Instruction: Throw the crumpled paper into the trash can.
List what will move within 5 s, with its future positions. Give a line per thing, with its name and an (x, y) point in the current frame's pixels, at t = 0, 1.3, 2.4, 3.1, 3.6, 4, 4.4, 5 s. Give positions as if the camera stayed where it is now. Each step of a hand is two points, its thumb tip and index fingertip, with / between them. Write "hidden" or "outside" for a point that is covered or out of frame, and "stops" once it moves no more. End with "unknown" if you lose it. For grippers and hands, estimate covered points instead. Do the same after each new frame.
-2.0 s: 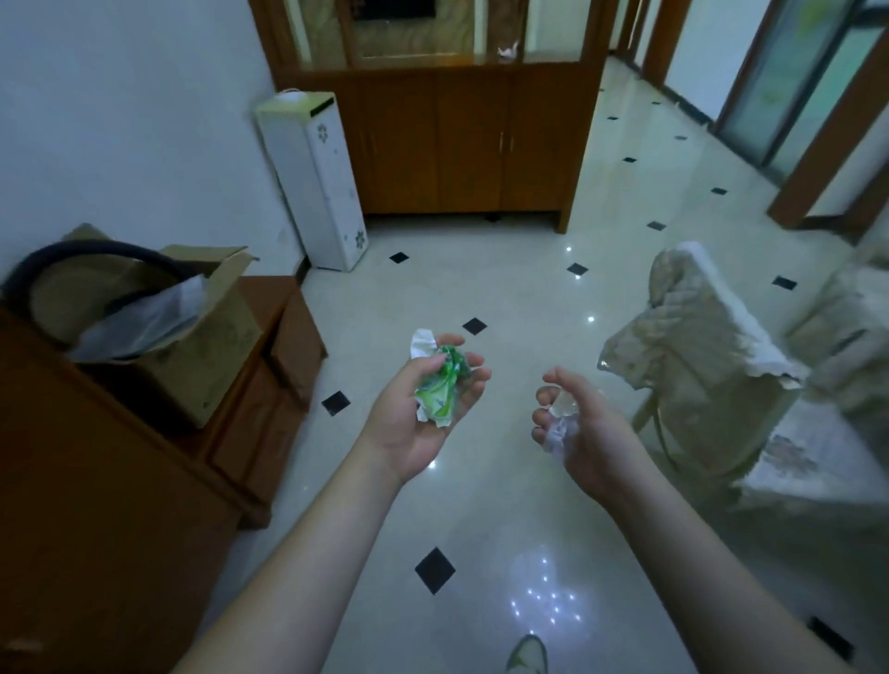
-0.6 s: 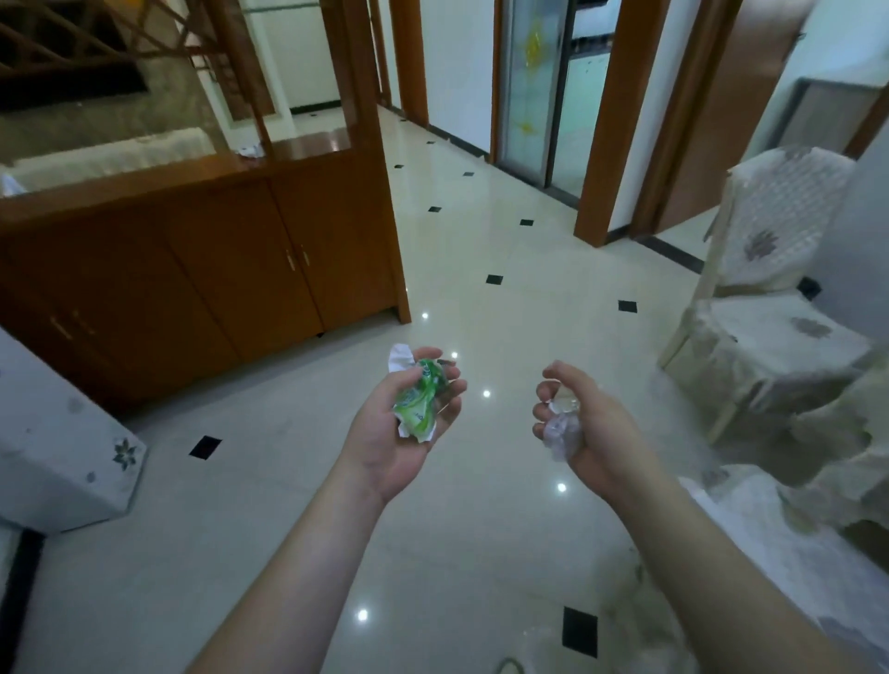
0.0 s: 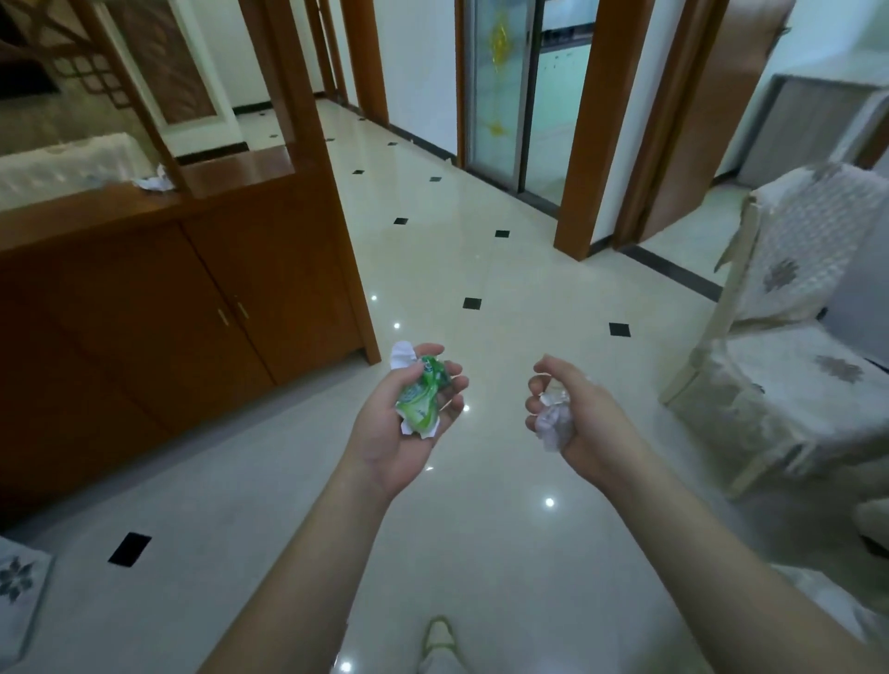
crumpled green and white paper: (420, 392) (572, 197) (642, 148) (690, 130) (752, 137) (817, 145) (850, 158) outside
crumpled white paper: (553, 417) (638, 259) (686, 198) (722, 176) (776, 182) (829, 188) (855, 202) (878, 216)
left hand: (433, 368)/(444, 353) (594, 136)/(602, 135) (666, 91)/(672, 92) (710, 78)/(716, 77) (771, 81)/(778, 83) (843, 87)/(849, 90) (880, 99)/(888, 99) outside
right hand: (533, 364)/(537, 372) (641, 170)/(641, 175) (694, 113)/(690, 117) (732, 94)/(729, 95) (792, 92)/(785, 97) (857, 96)/(850, 98) outside/(888, 108) outside

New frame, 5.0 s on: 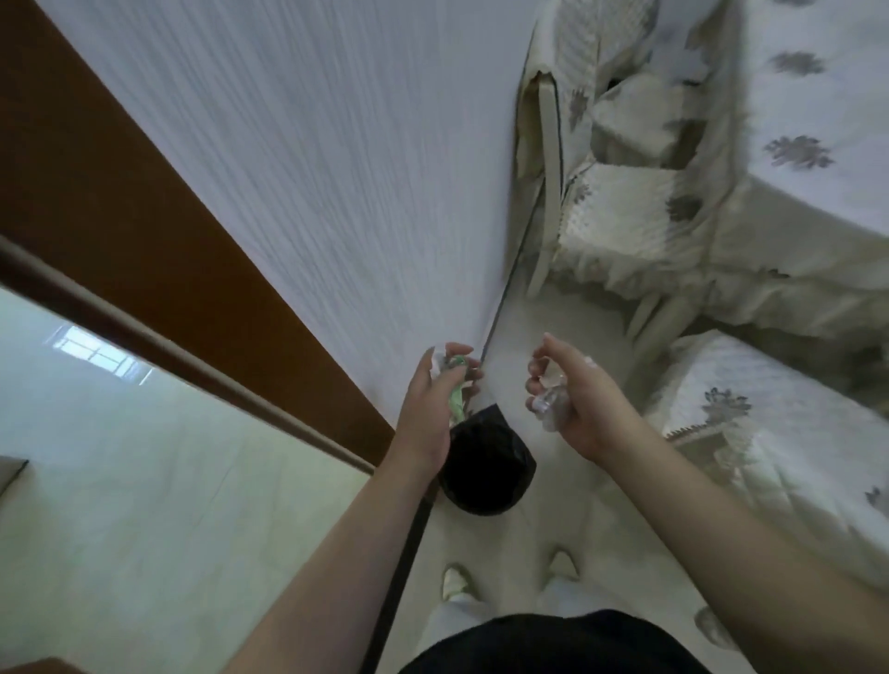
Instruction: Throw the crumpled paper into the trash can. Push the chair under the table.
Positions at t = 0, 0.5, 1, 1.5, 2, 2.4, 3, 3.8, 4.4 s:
crumpled green and white paper: (453, 385) (469, 416) (478, 475) (468, 479) (483, 478) stops
crumpled white paper: (551, 399) (535, 420) (516, 472) (493, 486) (490, 477) stops
left hand: (463, 364)/(474, 353) (480, 402)/(480, 383) (474, 460)/(471, 440) (472, 464)/(462, 450) (478, 461)/(471, 438) (478, 470)/(472, 446) (506, 468)/(499, 440) (678, 467)/(688, 414) outside
right hand: (540, 337)/(538, 356) (521, 373)/(528, 383) (499, 439)/(509, 440) (491, 466)/(493, 458) (495, 481)/(490, 448) (503, 472)/(503, 446) (558, 461)/(563, 432) (754, 505)/(798, 452) outside

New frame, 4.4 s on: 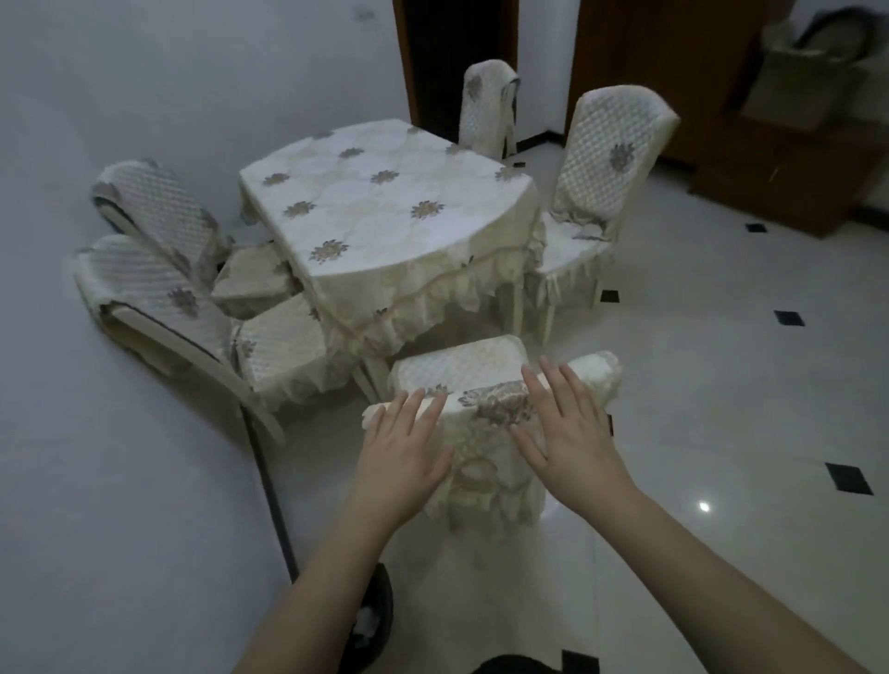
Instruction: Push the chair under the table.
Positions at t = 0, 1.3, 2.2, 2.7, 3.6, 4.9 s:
dining chair with quilted cream cover: (483, 417) (476, 392) (484, 336) (498, 319) (499, 293) (509, 286)
left hand: (450, 445)/(440, 393) (448, 431)/(445, 405) (464, 350)/(457, 339) (476, 340)/(471, 325) (490, 298)/(478, 300) (500, 287)/(489, 283)
right hand: (517, 424)/(530, 371) (524, 422)/(516, 388) (538, 345)/(534, 322) (550, 327)/(538, 304) (533, 288)/(526, 271) (544, 277)/(542, 259)

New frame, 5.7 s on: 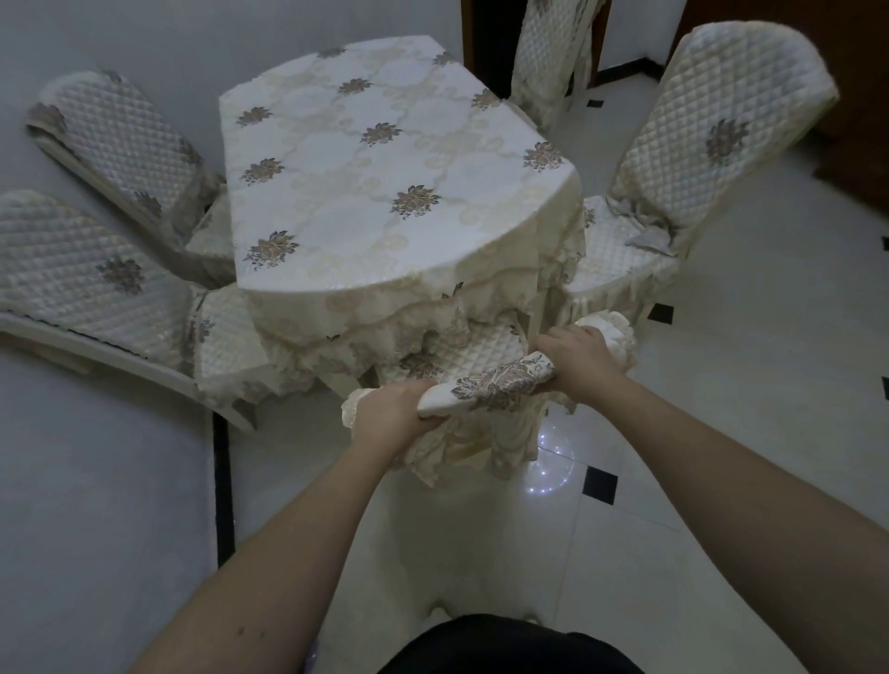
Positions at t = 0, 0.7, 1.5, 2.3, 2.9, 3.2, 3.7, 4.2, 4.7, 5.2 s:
dining chair with quilted cream cover: (479, 389) (485, 381) (497, 385) (562, 327) stops
left hand: (445, 410)/(437, 394) (462, 405)/(452, 383) (452, 422)/(435, 373) (509, 575)/(515, 517) outside outside outside outside outside outside
right hand: (526, 393)/(532, 357) (541, 376)/(541, 342) (566, 404)/(570, 339) (639, 573)/(673, 524) outside outside outside outside outside outside

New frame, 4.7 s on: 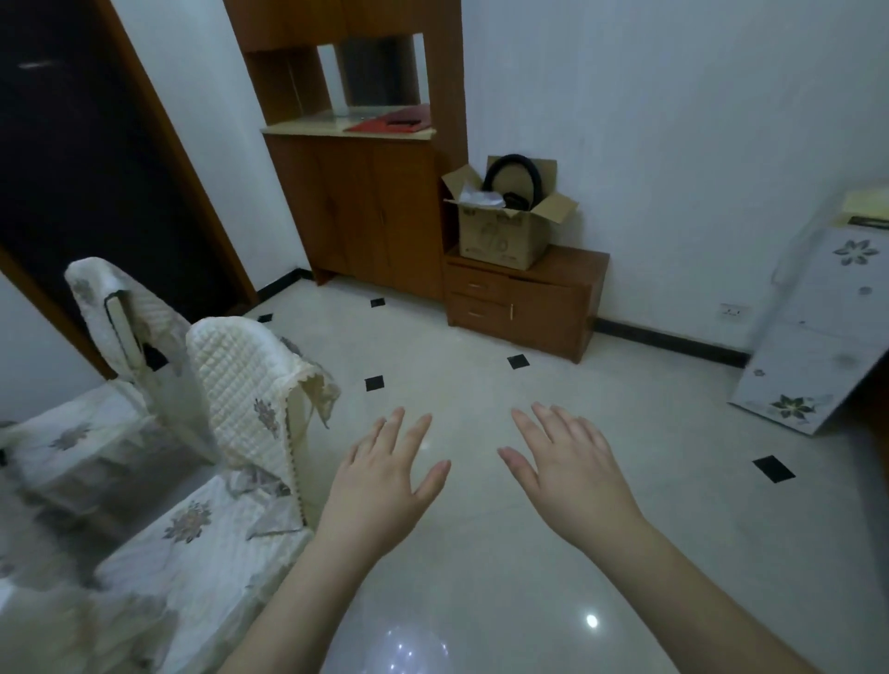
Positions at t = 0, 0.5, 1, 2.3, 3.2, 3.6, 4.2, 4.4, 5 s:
dining chair with quilted cream cover: (236, 486) (236, 486) (236, 486) (236, 486) (236, 486) (252, 470) (244, 487) stops
left hand: (445, 458)/(423, 403) (382, 344)/(364, 324) (365, 303)/(354, 298) (261, 289)/(240, 296) (238, 312)/(215, 332) (262, 312)/(245, 341) (275, 349)/(260, 353) (279, 351)/(262, 355) (285, 366)/(265, 367)
right hand: (507, 444)/(514, 403) (429, 330)/(440, 309) (385, 275)/(397, 270) (278, 252)/(268, 256) (227, 302)/(192, 305) (259, 321)/(223, 342) (249, 338)/(233, 346) (245, 335)/(228, 345) (245, 341)/(225, 350)

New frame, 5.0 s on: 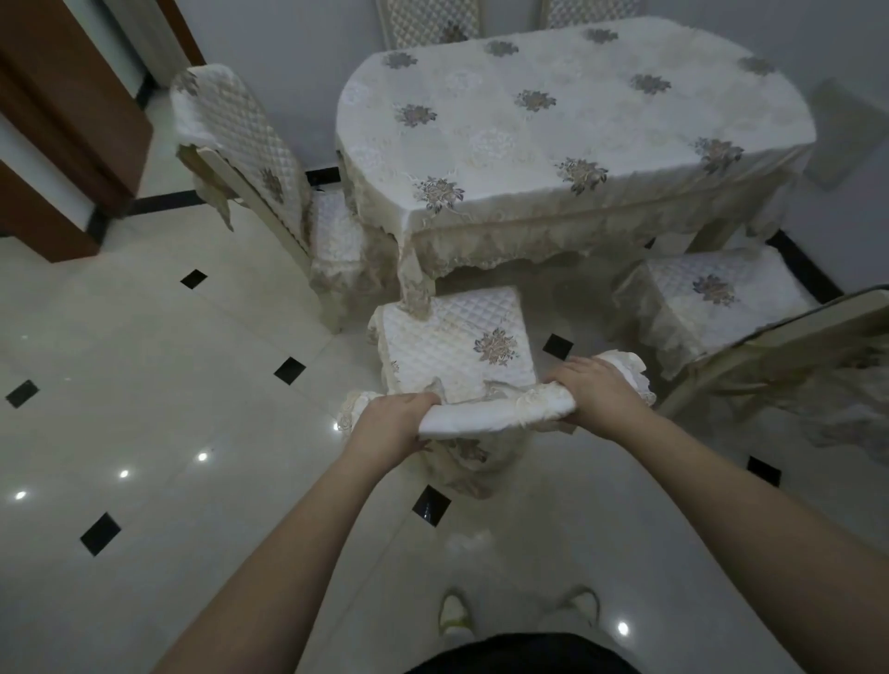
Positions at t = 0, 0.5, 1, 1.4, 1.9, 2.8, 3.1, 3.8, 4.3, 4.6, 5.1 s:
dining chair with quilted cream cover: (472, 396) (481, 402) (537, 420) (566, 389) (569, 339) (558, 295) (560, 289) (572, 286) (587, 281) (588, 282) (600, 285)
left hand: (426, 441)/(431, 410) (438, 446)/(442, 431) (506, 460)/(511, 438) (558, 420)/(556, 405) (557, 354)/(552, 343) (533, 297)/(535, 288) (536, 293)/(539, 277) (553, 305)/(537, 257) (570, 283)/(575, 261) (566, 283)/(571, 263) (595, 298)/(575, 252)
right hand: (548, 422)/(546, 389) (586, 417)/(572, 408) (658, 429)/(652, 431) (683, 390)/(675, 387) (666, 325)/(645, 314) (637, 276)/(620, 264) (636, 272)/(619, 260) (641, 267)/(620, 258) (648, 264)/(627, 261) (646, 267)/(625, 260) (665, 290)/(647, 249)

